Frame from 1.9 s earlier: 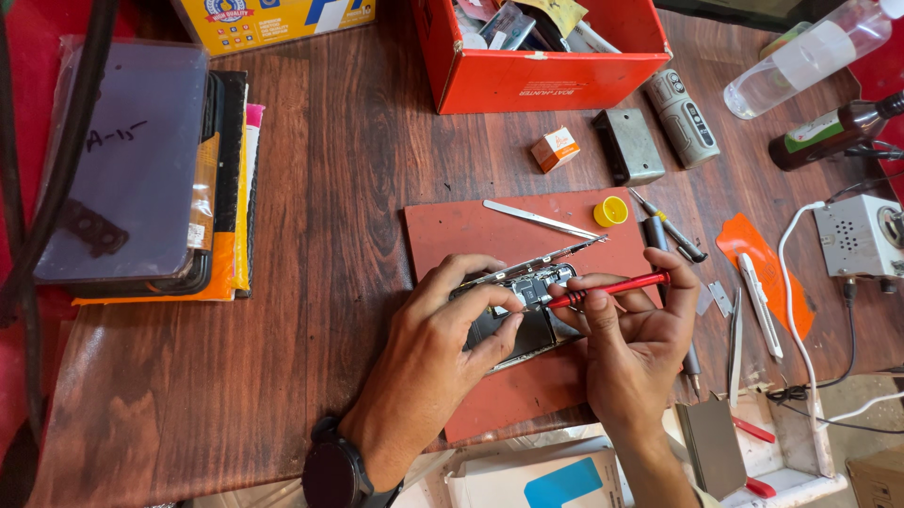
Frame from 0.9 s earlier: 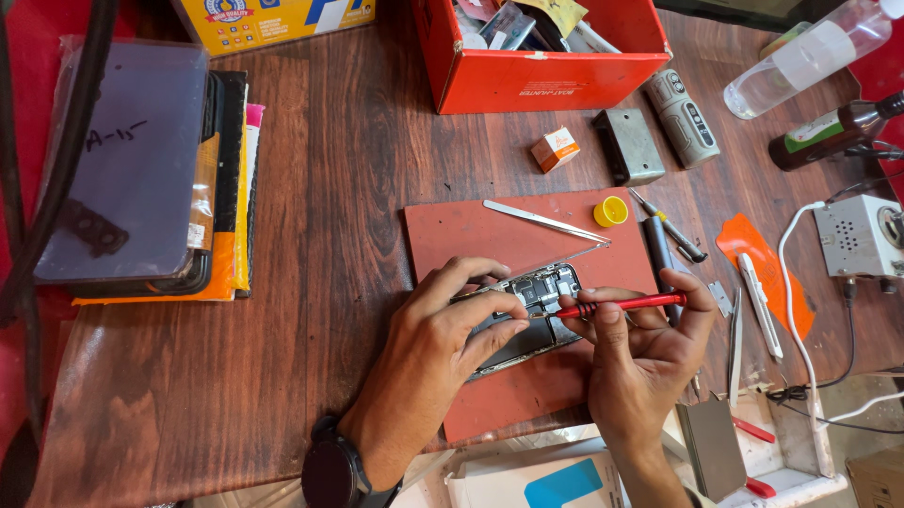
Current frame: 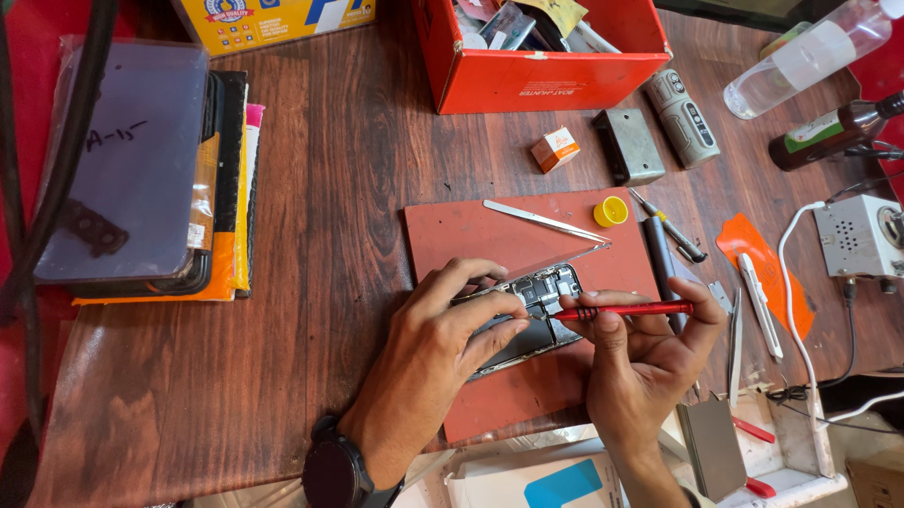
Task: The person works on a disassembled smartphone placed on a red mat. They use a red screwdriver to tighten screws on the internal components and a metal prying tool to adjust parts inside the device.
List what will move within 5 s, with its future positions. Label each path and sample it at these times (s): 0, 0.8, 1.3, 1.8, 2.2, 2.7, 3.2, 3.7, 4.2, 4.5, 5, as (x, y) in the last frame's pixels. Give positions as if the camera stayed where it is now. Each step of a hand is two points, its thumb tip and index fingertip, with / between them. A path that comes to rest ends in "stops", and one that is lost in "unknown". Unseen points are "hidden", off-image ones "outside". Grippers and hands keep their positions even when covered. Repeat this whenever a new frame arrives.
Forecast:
red screwdriver: (623, 309) (622, 306) (608, 302) (582, 293) (576, 292) (572, 296) (568, 300) (563, 303) (547, 306) stops
left hand: (520, 328)/(516, 309) (523, 339)/(519, 309) (484, 319)/(524, 287) (481, 324)/(522, 281) (483, 325)/(521, 281) (476, 317)/(507, 290) (468, 322)/(490, 315) (461, 334)/(478, 325) (466, 328)/(481, 321) (465, 323)/(483, 316) (467, 318)/(489, 308)
right hand: (605, 308)/(666, 282) (605, 307)/(661, 277) (579, 311)/(663, 270) (555, 307)/(615, 264) (551, 307)/(607, 262) (549, 317)/(570, 298) (549, 321)/(568, 296) (540, 320)/(573, 287) (544, 324)/(561, 295) (540, 326)/(550, 296) (537, 317)/(553, 283)

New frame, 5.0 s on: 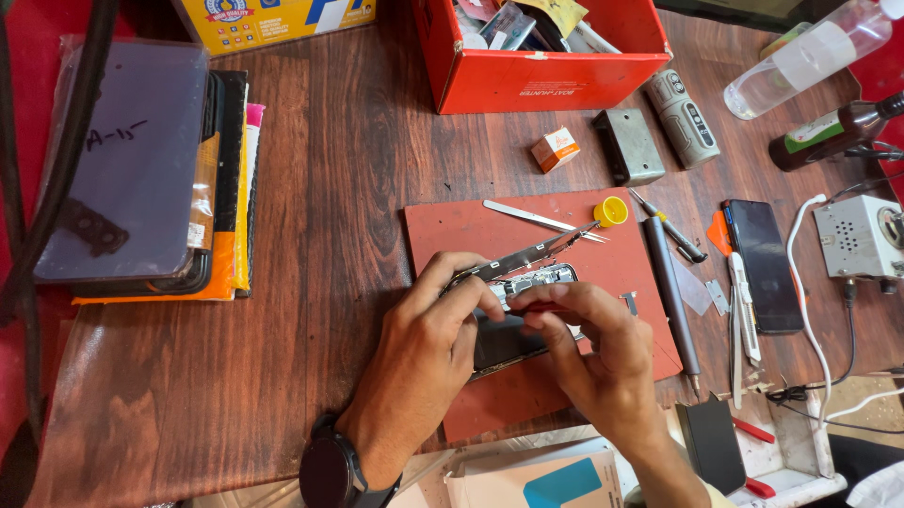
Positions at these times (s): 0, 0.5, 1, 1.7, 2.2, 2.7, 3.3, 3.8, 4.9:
red screwdriver: (544, 308) (604, 276) (599, 276) (593, 282) (592, 283) (597, 283) (599, 284) (610, 288) (609, 288)
left hand: (466, 318)/(488, 308) (499, 316)/(507, 293) (510, 322)/(508, 303) (512, 321)/(502, 301) (507, 321)/(500, 304) (505, 318)/(495, 298) (507, 320)/(497, 302) (508, 319)/(496, 301) (509, 317)/(503, 306)
right hand: (536, 317)/(553, 283) (589, 285)/(643, 231) (589, 283)/(637, 234) (580, 289)/(627, 240) (581, 290)/(626, 242) (586, 290)/(633, 244) (589, 291)/(638, 245) (601, 293)/(649, 252) (599, 294)/(647, 253)

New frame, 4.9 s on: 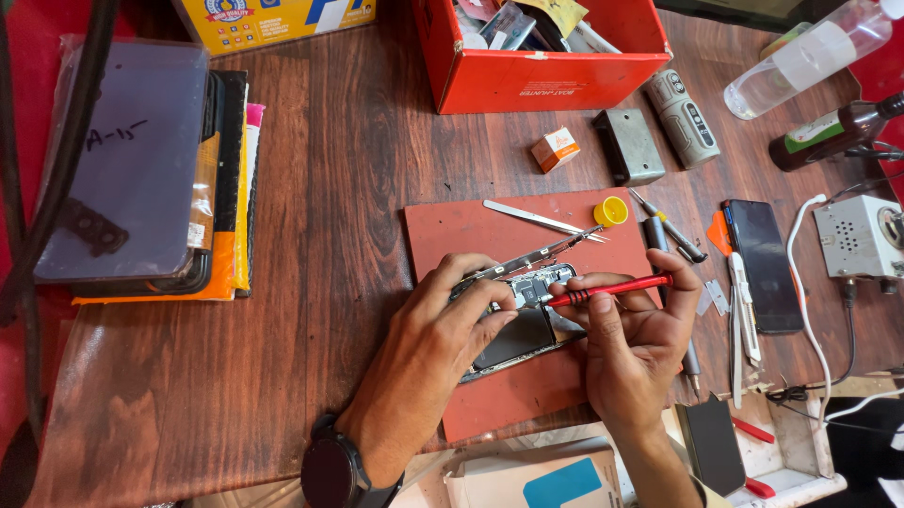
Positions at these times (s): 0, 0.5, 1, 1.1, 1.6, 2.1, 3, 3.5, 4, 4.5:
right hand: (599, 295)/(648, 254) (595, 297)/(651, 257) (593, 301)/(653, 265) (596, 301)/(654, 266) (599, 299)/(655, 262) (598, 298)/(653, 261) (598, 299)/(652, 260) (602, 297)/(659, 258) (589, 283)/(654, 237) (582, 282)/(638, 239)

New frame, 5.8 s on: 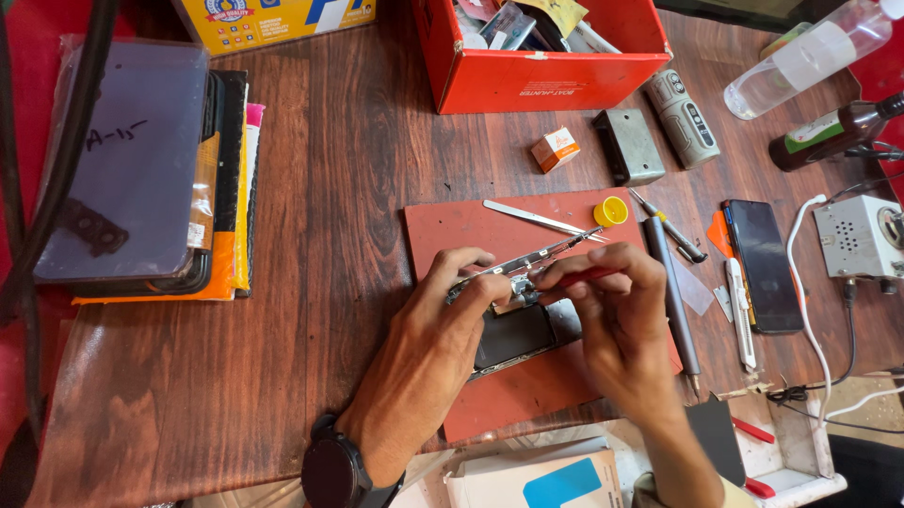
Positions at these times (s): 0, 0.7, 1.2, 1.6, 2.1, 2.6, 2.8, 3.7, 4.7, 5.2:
red screwdriver: (579, 284) (570, 285) (570, 279) (761, 258) (847, 303) (716, 324) (707, 317) hidden (705, 324) (705, 324)
left hand: (480, 318)/(500, 290) (479, 306)/(489, 282) (477, 308)/(490, 281) (474, 284)/(487, 245) (478, 283)/(494, 257) (476, 282)/(490, 259) (477, 286)/(491, 262) (476, 286)/(483, 262) stops
right hand: (568, 289)/(590, 253) (567, 301)/(580, 260) (560, 297)/(579, 251) (726, 274)/(827, 231) (819, 343)/(818, 298) (711, 343)/(722, 319) (706, 336)/(714, 312) (583, 291)/(575, 265) (564, 289)/(554, 264) (568, 297)/(552, 268)

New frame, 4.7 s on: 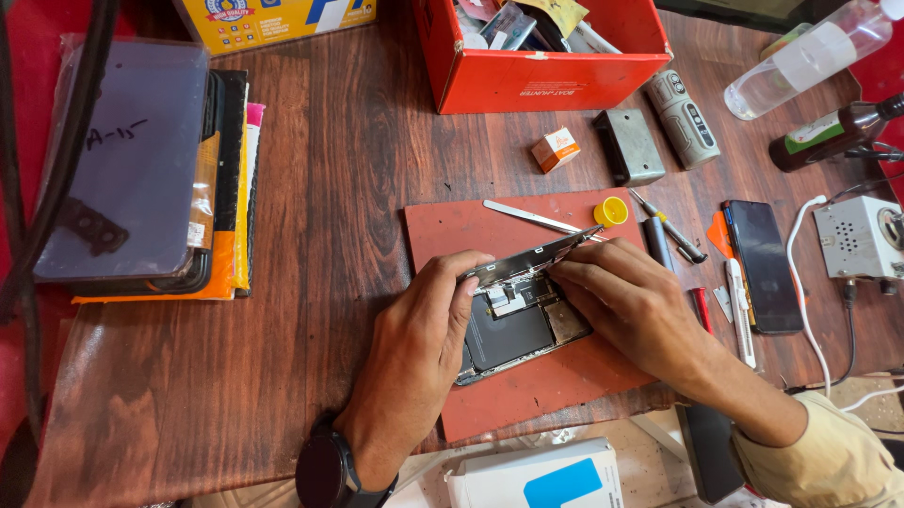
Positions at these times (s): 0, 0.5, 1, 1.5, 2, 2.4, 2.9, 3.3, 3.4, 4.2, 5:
right hand: (564, 288)/(555, 263) (568, 296)/(552, 268) (573, 308)/(552, 274) (578, 320)/(549, 271) (586, 329)/(551, 288) (588, 329)/(550, 285) (573, 322)/(547, 276) (568, 323)/(549, 276) (567, 323)/(548, 276) (585, 341)/(549, 284) (558, 334)/(551, 279)

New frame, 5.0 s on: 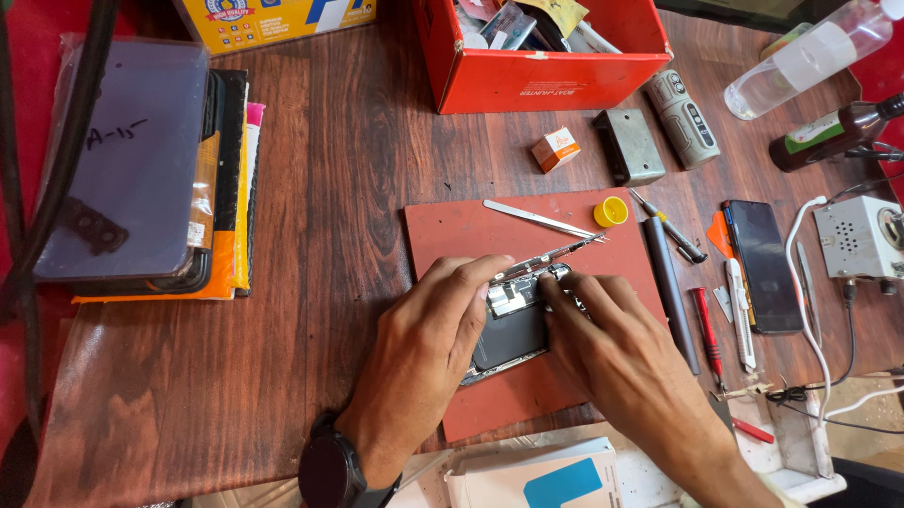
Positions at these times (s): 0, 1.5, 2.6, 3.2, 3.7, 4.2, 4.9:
disassembled smartphone with hinged screen: (520, 313) (512, 310) (548, 314) stops
left hand: (485, 293)/(503, 260) (487, 290)/(504, 256) (525, 293)/(528, 278) (534, 300)/(526, 275) (531, 302)/(524, 280) (537, 301)/(529, 282) (532, 302)/(527, 268)
right hand: (559, 335)/(552, 279) (530, 317)/(547, 304) (585, 309)/(569, 288) (584, 288)/(572, 272) (582, 263)/(612, 229) (566, 286)/(564, 262) (567, 292)/(568, 272)

